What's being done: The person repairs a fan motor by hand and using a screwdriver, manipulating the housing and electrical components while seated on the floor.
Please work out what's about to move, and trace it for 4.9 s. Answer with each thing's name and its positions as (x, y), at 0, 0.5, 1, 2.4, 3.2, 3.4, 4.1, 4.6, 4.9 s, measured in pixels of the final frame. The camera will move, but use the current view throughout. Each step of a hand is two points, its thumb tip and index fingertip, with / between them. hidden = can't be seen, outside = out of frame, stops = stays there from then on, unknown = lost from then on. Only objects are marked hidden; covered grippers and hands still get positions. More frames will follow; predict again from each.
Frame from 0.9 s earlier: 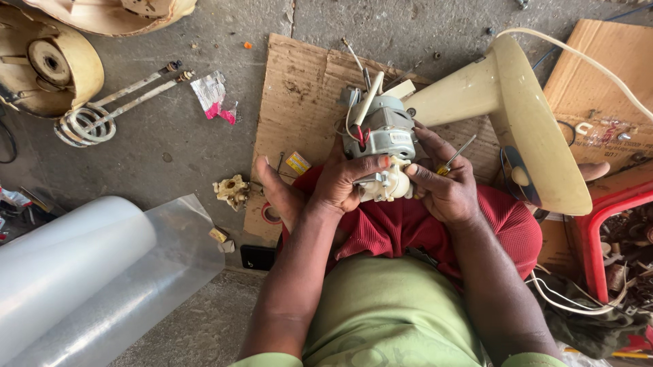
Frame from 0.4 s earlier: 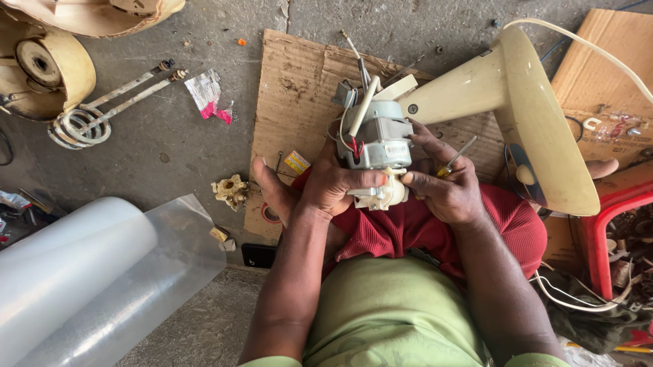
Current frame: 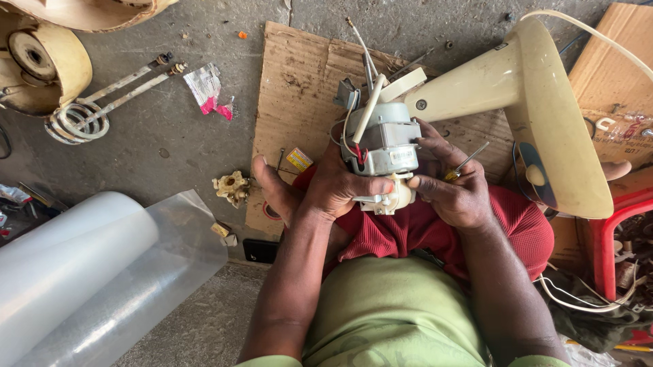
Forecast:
cream table fan with exposed motor: (461, 93) (458, 93) (455, 94) (451, 100) (440, 93) (440, 92) (432, 85) stops
yellow-handled screwdriver: (456, 171) (443, 152) (433, 154) (459, 179) (427, 205) (425, 204) (417, 197) (423, 202) (423, 198)
left hand: (386, 188)/(373, 116) (383, 173)/(375, 128) (376, 175)/(373, 134) (383, 175)/(379, 120) (378, 166)/(376, 113) (378, 165)/(375, 112) (376, 161)/(371, 106) stops
right hand: (415, 184)/(421, 143) (407, 170)/(404, 131) (399, 173)/(392, 135) (446, 190)/(450, 157) (418, 215)/(423, 199) (416, 213)/(421, 198) (420, 202)/(418, 190) (423, 197)/(418, 194) (412, 204)/(422, 192)

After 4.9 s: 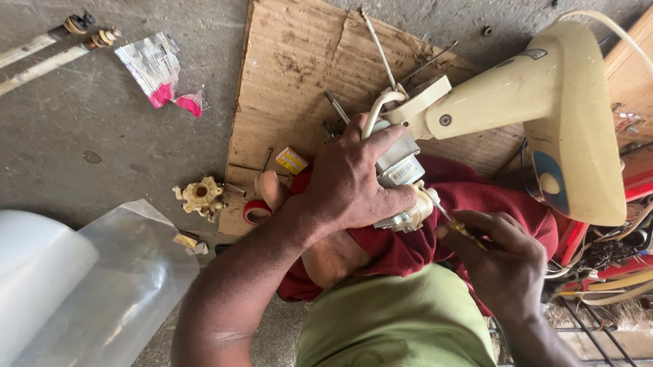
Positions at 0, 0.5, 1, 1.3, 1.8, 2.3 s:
yellow-handled screwdriver: (456, 225) (454, 222) (448, 221) (434, 213) (444, 230) (430, 214)
left hand: (414, 195)/(399, 124) (413, 196)/(398, 125) (411, 188)/(398, 131) (422, 181)/(396, 139) (423, 180)/(397, 138) (414, 169)/(391, 146)
right hand: (445, 233)/(453, 217) (450, 235)/(459, 219) (447, 230)/(442, 208) (439, 227)/(439, 207) (451, 213)/(430, 203) (430, 238)/(427, 211)

